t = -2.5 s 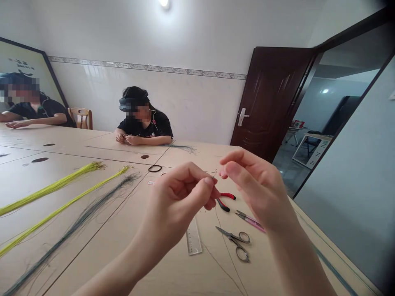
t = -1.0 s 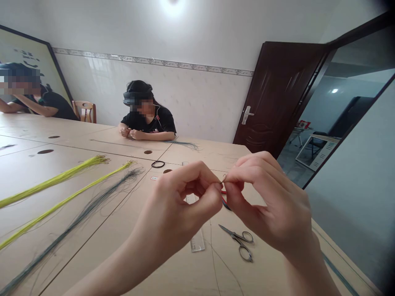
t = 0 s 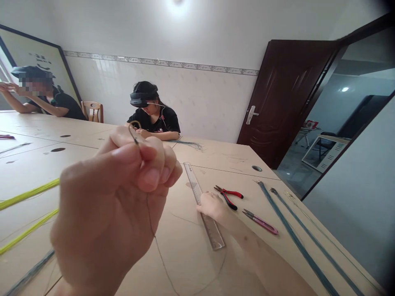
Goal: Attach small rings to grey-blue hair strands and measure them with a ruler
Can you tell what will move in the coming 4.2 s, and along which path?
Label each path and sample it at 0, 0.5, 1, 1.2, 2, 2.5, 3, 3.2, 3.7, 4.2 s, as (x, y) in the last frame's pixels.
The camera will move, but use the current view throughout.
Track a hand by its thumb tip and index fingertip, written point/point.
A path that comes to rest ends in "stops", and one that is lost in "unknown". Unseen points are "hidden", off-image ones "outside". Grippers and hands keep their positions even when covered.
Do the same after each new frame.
clear plastic ruler: hidden hidden hidden (211, 165) (315, 138) hidden hidden hidden hidden hidden
grey-blue strand with small metal hook: (136, 143) (151, 152) (163, 156) (165, 159) (149, 170) (196, 170) (201, 171) (224, 185) (235, 194) (242, 195)
left hand: (140, 151)/(115, 189) (148, 155)/(139, 188) (167, 157)/(160, 181) (167, 160)/(162, 183) unknown

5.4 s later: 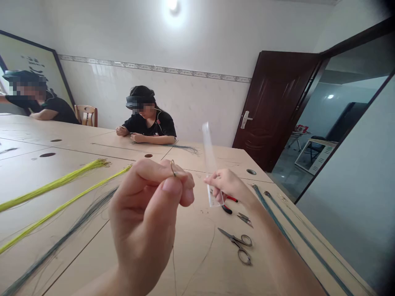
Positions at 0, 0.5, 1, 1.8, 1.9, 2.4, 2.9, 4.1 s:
clear plastic ruler: (211, 164) (199, 168) (177, 173) stops
grey-blue strand with small metal hook: (175, 175) (182, 178) (223, 192) (230, 196) (231, 198) (230, 194) (234, 195) (239, 202)
left hand: (179, 173)/(177, 191) (181, 177)/(183, 190) (215, 195)/(217, 213) (224, 200)/(225, 213) (223, 201)/(226, 216) (227, 191)/(229, 216) (219, 197)/(227, 210) (233, 200)/(240, 220)

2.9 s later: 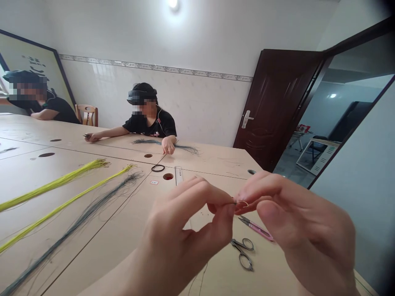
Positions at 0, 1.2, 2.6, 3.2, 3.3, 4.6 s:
grey-blue strand with small metal hook: (236, 202) (242, 211) (245, 219) (245, 219) (246, 219) (249, 225)
left hand: (220, 203)/(229, 219) (235, 208)/(243, 231) (230, 215)/(238, 244) (231, 213)/(231, 240) (231, 212)/(231, 238) (233, 221)/(247, 245)
right hand: (248, 199)/(243, 213) (256, 214)/(251, 222) (246, 231)/(245, 218) (239, 227)/(241, 215) (239, 229)/(239, 215) (253, 213)/(253, 239)

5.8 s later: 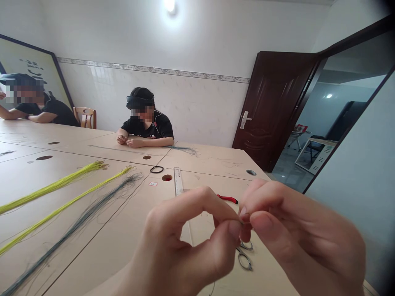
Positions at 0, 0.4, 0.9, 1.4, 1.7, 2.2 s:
grey-blue strand with small metal hook: (243, 222) (246, 226) (293, 158) (330, 188) (337, 213) outside
left hand: (227, 223)/(237, 245) (230, 224)/(240, 247) outside outside (339, 272)/(320, 248) outside
right hand: (246, 213)/(246, 235) (251, 214)/(256, 237) (295, 152)/(292, 158) (328, 179)/(324, 191) (342, 204)/(329, 214) outside

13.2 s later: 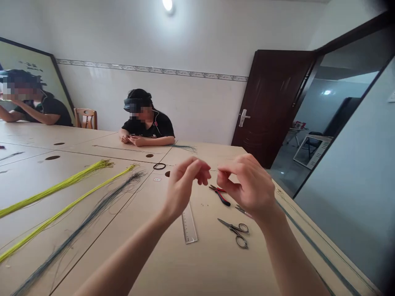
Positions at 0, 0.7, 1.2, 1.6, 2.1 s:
grey-blue strand with small metal hook: (214, 170) (212, 172) (226, 176) (230, 180) (229, 183)
left hand: (201, 161)/(209, 173) (213, 172)/(210, 177) (223, 178)/(224, 182) (221, 182)/(227, 188) (227, 184)/(226, 196)
right hand: (217, 174)/(219, 177) (215, 172)/(213, 175) (235, 179)/(234, 187) (236, 174)/(231, 179) (233, 184)/(229, 184)

